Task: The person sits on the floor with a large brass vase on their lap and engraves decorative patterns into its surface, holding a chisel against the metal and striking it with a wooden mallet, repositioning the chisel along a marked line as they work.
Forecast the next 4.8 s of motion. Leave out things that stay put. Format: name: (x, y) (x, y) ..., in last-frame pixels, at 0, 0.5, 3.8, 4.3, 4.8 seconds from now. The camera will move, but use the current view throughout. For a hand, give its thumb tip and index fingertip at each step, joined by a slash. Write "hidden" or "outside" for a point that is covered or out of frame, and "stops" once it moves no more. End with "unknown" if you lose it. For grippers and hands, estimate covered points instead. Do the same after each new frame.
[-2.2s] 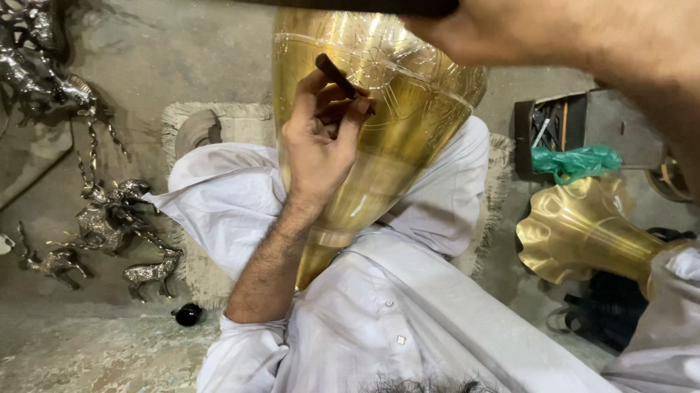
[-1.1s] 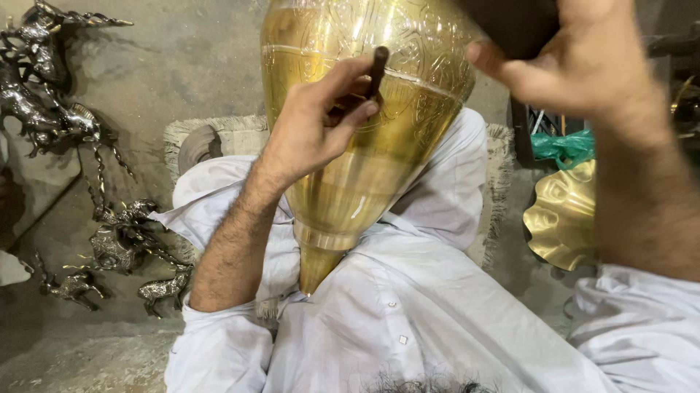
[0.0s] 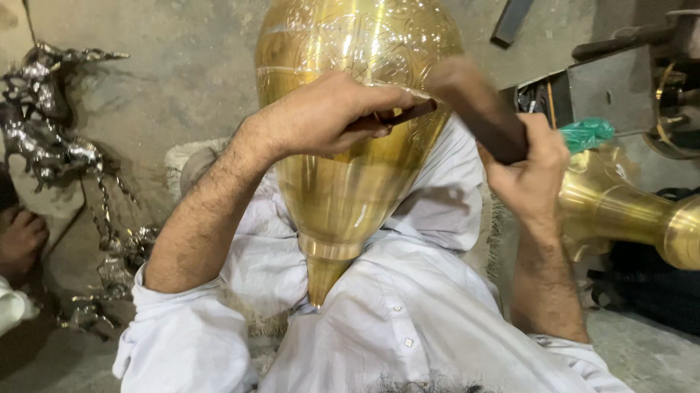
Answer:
dark metal chisel: (409, 114) (380, 95) (334, 72) (350, 60) (376, 60)
flat wooden mallet: (481, 111) (480, 123) hidden outside (489, 5)
left hand: (385, 135)/(418, 103) (377, 111)/(400, 78) (350, 97)/(336, 72) (362, 93)/(347, 62) (378, 95)/(374, 62)
right hand: (480, 141)/(511, 129) (461, 161)/(484, 148) unknown

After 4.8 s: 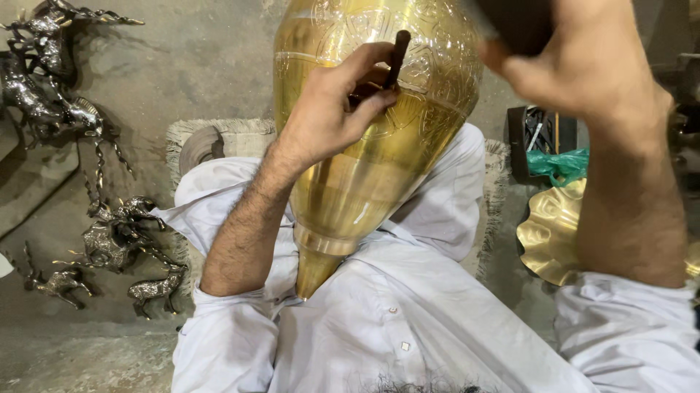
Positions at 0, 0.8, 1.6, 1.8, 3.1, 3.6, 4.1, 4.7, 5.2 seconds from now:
dark metal chisel: (396, 61) (421, 77) (427, 93) (425, 93) (347, 100) (335, 126) (333, 117) (363, 101) (404, 103)
flat wooden mallet: (514, 22) (511, 60) (504, 90) (569, 83) (351, 22) (329, 98) (368, 58) (420, 53) (490, 86)
left hand: (393, 96)/(393, 62) (403, 106)/(425, 63) (403, 119)/(432, 86) (401, 120)/(430, 85) (361, 120)/(346, 99) (357, 131)/(337, 121) (355, 129)/(332, 113) (362, 121)/(354, 77) (384, 127)/(407, 83)
right hand: (514, 52)/(514, 4) (495, 93)/(526, 80) (500, 115)/(527, 105) (505, 121)/(528, 108) (478, 54)/(488, 36) (470, 44)/(471, 30) (498, 78)/(478, 36) (514, 75)/(514, 65) (521, 118)/(541, 83)

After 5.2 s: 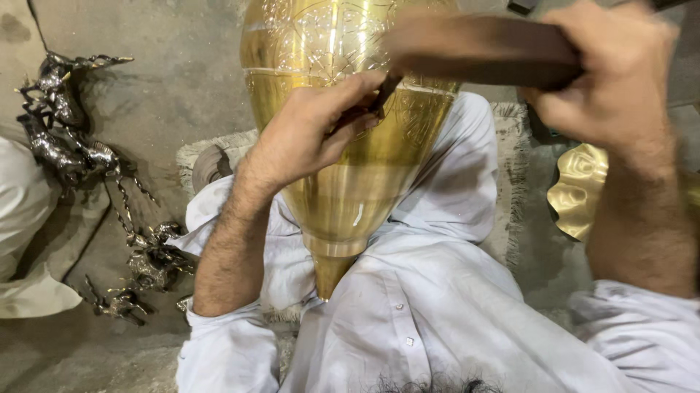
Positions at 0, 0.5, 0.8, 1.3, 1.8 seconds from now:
dark metal chisel: (385, 93) (403, 108) (418, 126) (423, 148) (424, 136)
flat wooden mallet: (481, 51) (485, 110) (508, 130) (567, 184) (464, 134)
left hand: (369, 121)/(382, 71) (381, 132)/(410, 99) (369, 140)/(423, 112) (385, 140)/(427, 138) (386, 148)/(424, 129)
right hand: (523, 80)/(538, 38) (499, 130)/(524, 118) (489, 133)/(520, 120) (478, 159)/(497, 160) (445, 166)/(470, 150)

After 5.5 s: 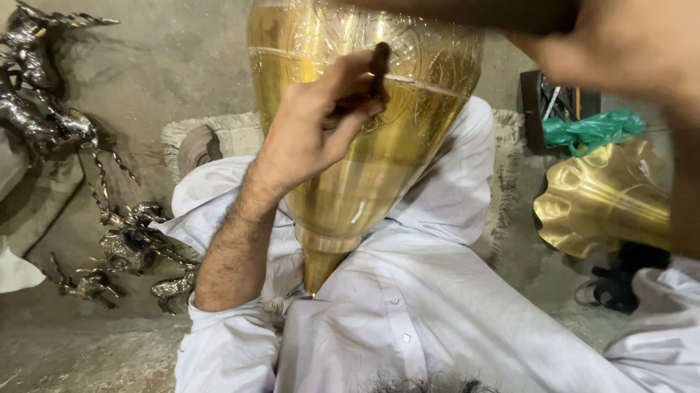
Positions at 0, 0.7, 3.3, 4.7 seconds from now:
dark metal chisel: (378, 72) (372, 78) (352, 89) (429, 130)
flat wooden mallet: hidden (480, 73) (389, 27) (508, 150)
left hand: (373, 108)/(372, 58) (376, 106)/(373, 50) (360, 104)/(345, 66) (376, 134)/(435, 119)

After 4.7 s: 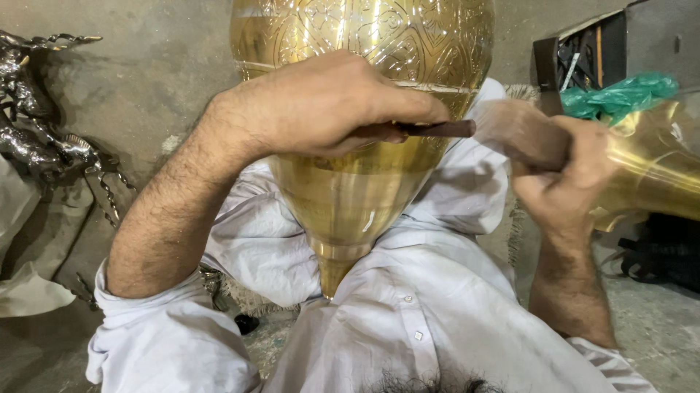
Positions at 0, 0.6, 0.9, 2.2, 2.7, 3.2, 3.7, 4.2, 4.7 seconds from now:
dark metal chisel: (437, 130) (396, 105) (407, 113) (349, 104) (328, 125) (317, 144) (333, 114) (374, 90) (416, 119)
flat wooden mallet: (525, 134) (484, 111) (593, 79) (451, 11) (317, 68) (304, 57) (289, 46) (492, 9) (666, 93)
left hand: (380, 138)/(444, 118) (380, 138)/(400, 86) (383, 141)/(417, 95) (356, 126)/(330, 81) (350, 134)/(327, 120) (350, 138)/(321, 137) (352, 128)/(333, 107) (368, 124)/(363, 73) (386, 139)/(424, 106)
right hand: (520, 140)/(553, 120) (476, 145)/(504, 136) (508, 133)/(538, 115) (564, 18)/outside (469, 13)/outside unknown

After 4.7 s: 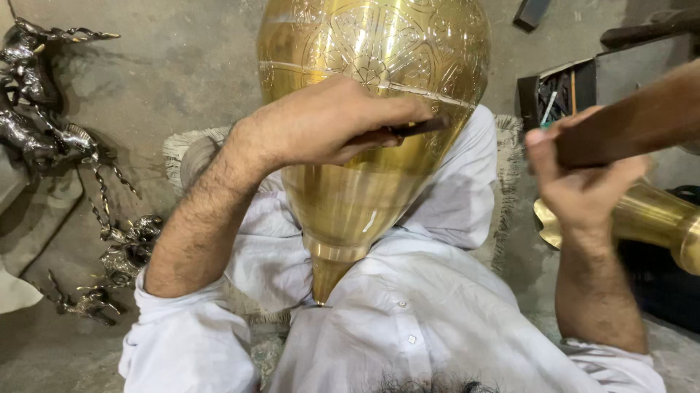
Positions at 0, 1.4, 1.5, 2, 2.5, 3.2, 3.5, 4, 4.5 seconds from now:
dark metal chisel: (420, 128) (373, 91) (372, 84) (385, 98) (388, 93) (339, 111) (424, 120) (437, 132) (412, 109)
flat wooden mallet: (632, 122) (492, 25) (556, 24) (466, 43) (484, 17) (390, 30) (467, 68) (562, 146) (504, 88)
left hand: (390, 145)/(428, 116) (367, 121)/(366, 73) (367, 122)/(362, 77) (374, 125)/(379, 72) (375, 126)/(379, 81) (357, 128)/(341, 103) (399, 139)/(433, 102) (383, 138)/(448, 123) (394, 133)/(421, 85)
right hand: (524, 138)/(555, 125) (523, 73)/(529, 24) (529, 65)/(537, 19) (534, 70)/(529, 4) (526, 62)/(527, 20) (504, 24)/(500, 4) (504, 105)/(527, 71) (514, 153)/(541, 148) (533, 108)/(560, 82)

